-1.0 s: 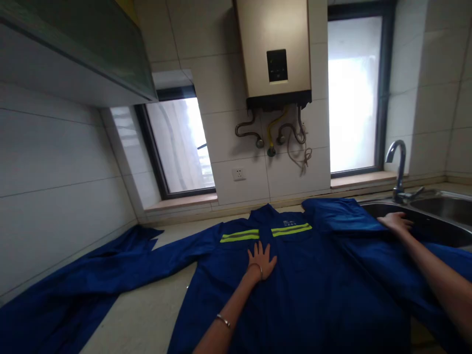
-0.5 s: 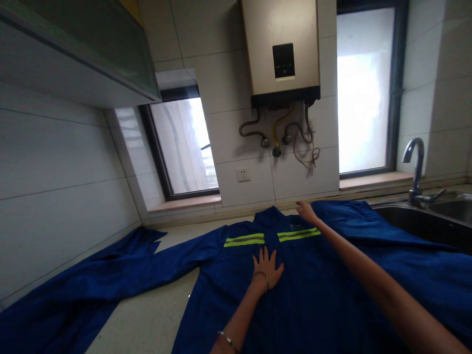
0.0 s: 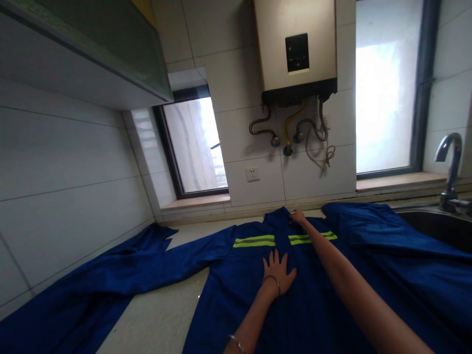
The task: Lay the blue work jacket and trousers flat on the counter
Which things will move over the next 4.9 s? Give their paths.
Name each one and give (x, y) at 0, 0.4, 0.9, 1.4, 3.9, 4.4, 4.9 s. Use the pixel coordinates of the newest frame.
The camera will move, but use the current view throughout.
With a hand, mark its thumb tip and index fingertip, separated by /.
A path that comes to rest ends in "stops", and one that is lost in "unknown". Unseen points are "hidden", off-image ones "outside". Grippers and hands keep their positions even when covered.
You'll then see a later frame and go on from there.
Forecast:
blue work jacket with reflective stripes: (289, 280) (289, 282) (287, 294) (289, 293) (293, 299) (282, 298) (281, 290)
right hand: (286, 215)/(285, 211) (296, 213)/(291, 212) (314, 240)/(308, 239) (303, 243)/(304, 234) unknown

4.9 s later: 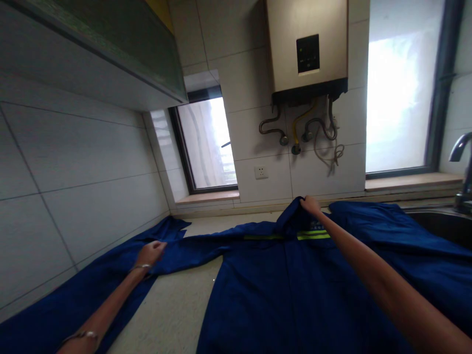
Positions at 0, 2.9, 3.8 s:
blue work jacket with reflective stripes: (289, 277) hidden (295, 285)

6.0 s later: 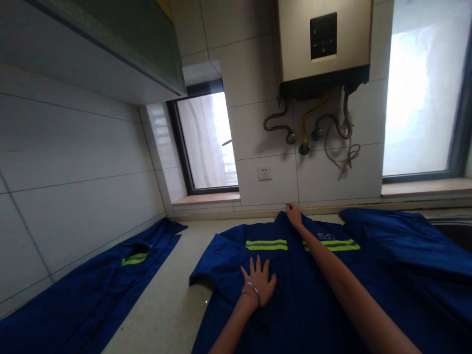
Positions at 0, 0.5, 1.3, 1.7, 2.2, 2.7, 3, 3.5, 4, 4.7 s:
blue work jacket with reflective stripes: (298, 283) (297, 282) (298, 284) (298, 285) (299, 286) (298, 287) (298, 286) (297, 286) (298, 290) (296, 307)
right hand: (288, 207)/(286, 205) (299, 210)/(299, 211) (284, 224)/(294, 219) (303, 215)/(302, 211) (305, 225)/(310, 219) (296, 221)/(295, 222) (292, 221)/(293, 220) (286, 220)/(290, 219) (264, 228)/(269, 220) (269, 250)/(260, 247)

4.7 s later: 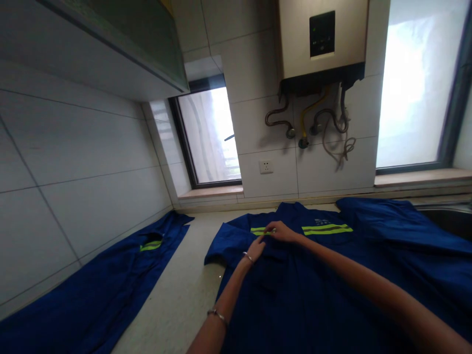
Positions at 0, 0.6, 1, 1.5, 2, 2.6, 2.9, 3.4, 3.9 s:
blue work jacket with reflective stripes: (296, 273) (303, 286) (311, 287) stops
left hand: (263, 244)/(267, 238) (280, 290)/(271, 282) (268, 247)/(272, 245) (281, 254)/(283, 254) (280, 253)/(282, 252) (281, 255)/(284, 255) (283, 258)/(286, 251) (280, 264)/(282, 264) (284, 268)/(284, 264)
right hand: (272, 233)/(264, 232) (285, 256)/(280, 256) (290, 240)/(288, 246) (293, 239)/(290, 245) (291, 248)/(286, 245) (293, 254)/(290, 246) (293, 258)/(290, 249) (295, 268)/(290, 263) (295, 271)/(291, 266)

